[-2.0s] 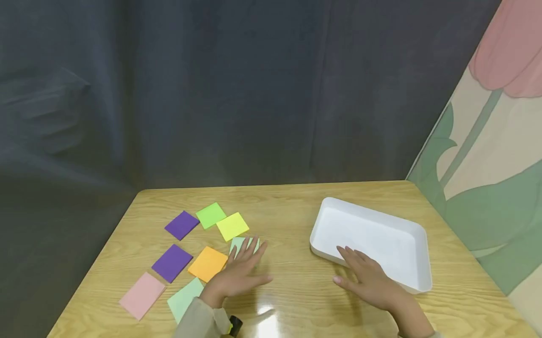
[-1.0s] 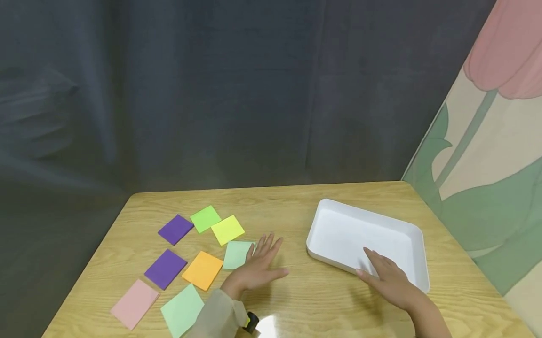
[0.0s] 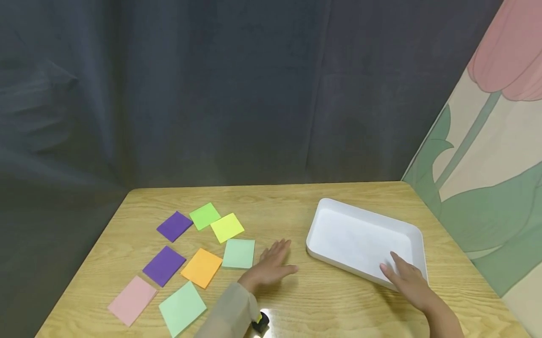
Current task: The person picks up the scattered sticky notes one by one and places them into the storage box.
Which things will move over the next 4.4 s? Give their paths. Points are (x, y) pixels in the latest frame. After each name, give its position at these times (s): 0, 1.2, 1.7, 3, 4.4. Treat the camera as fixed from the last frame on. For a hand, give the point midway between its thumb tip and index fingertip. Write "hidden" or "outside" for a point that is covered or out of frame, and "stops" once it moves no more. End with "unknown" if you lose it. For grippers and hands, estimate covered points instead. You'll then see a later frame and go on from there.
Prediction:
white plastic tray: (367, 243) (367, 243) (367, 243) (345, 251) (323, 270)
right hand: (393, 259) (416, 255) (411, 262) (401, 262) (385, 273)

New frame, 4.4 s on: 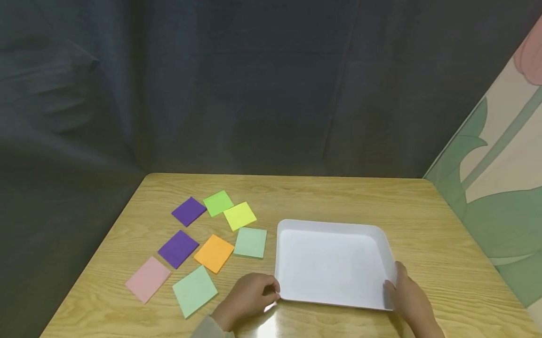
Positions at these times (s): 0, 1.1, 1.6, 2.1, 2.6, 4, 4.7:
white plastic tray: (335, 265) (320, 281) stops
pale green sticky note pad: (195, 291) (195, 291) (195, 291) (195, 291) (198, 289) (223, 280) (253, 263)
left hand: (285, 296) (264, 315) (253, 294) (228, 290) (216, 285) (239, 278) (270, 263)
right hand: (400, 273) (386, 286) stops

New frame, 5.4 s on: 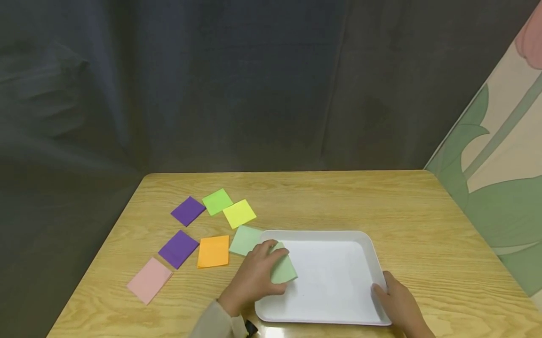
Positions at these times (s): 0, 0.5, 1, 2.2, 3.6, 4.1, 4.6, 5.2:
pale green sticky note pad: (276, 266) (287, 278) (285, 288) (283, 294) stops
left hand: (293, 269) (305, 283) (302, 294) (299, 288) (246, 254) (230, 252) stops

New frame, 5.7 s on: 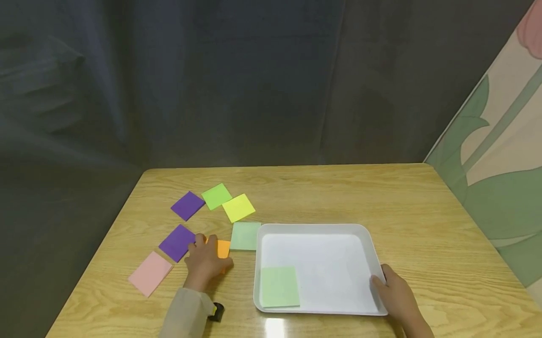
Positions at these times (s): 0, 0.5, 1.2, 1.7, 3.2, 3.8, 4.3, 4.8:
orange sticky note pad: (215, 253) (214, 253) (231, 246) (248, 249) (285, 272) (280, 281) (278, 283) (277, 285)
left hand: (229, 252) (227, 252) (244, 244) (260, 248) (297, 277) (293, 291) (292, 293) (293, 283)

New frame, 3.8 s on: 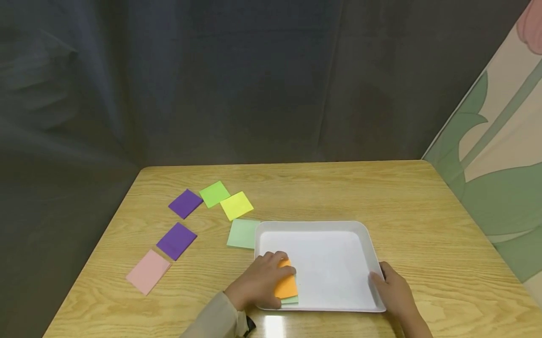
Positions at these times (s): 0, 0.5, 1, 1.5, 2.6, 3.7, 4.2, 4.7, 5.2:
pale green sticky note pad: (243, 234) (243, 234) (243, 234) (243, 234) (243, 234) (241, 236) (239, 239) (255, 238) (275, 251)
left hand: (292, 288) (291, 290) (291, 280) (277, 242) (261, 235) (259, 238) (254, 242) (268, 238) (289, 255)

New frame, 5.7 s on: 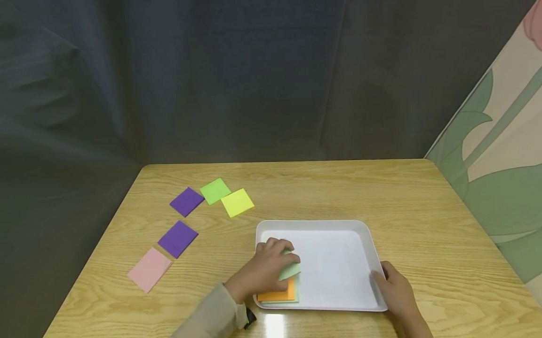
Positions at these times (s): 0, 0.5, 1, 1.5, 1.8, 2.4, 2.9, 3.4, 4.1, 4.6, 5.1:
pale green sticky note pad: (285, 266) (287, 274) (285, 278) (283, 279) (283, 280) (282, 284) (281, 282) stops
left hand: (299, 273) (301, 282) (299, 287) (296, 292) (296, 294) (297, 296) (299, 288) (282, 273) (231, 249) (196, 246) (179, 253)
right hand: (381, 269) (380, 269) (380, 269) (381, 268) (381, 269) (382, 267) (383, 262) (384, 258) stops

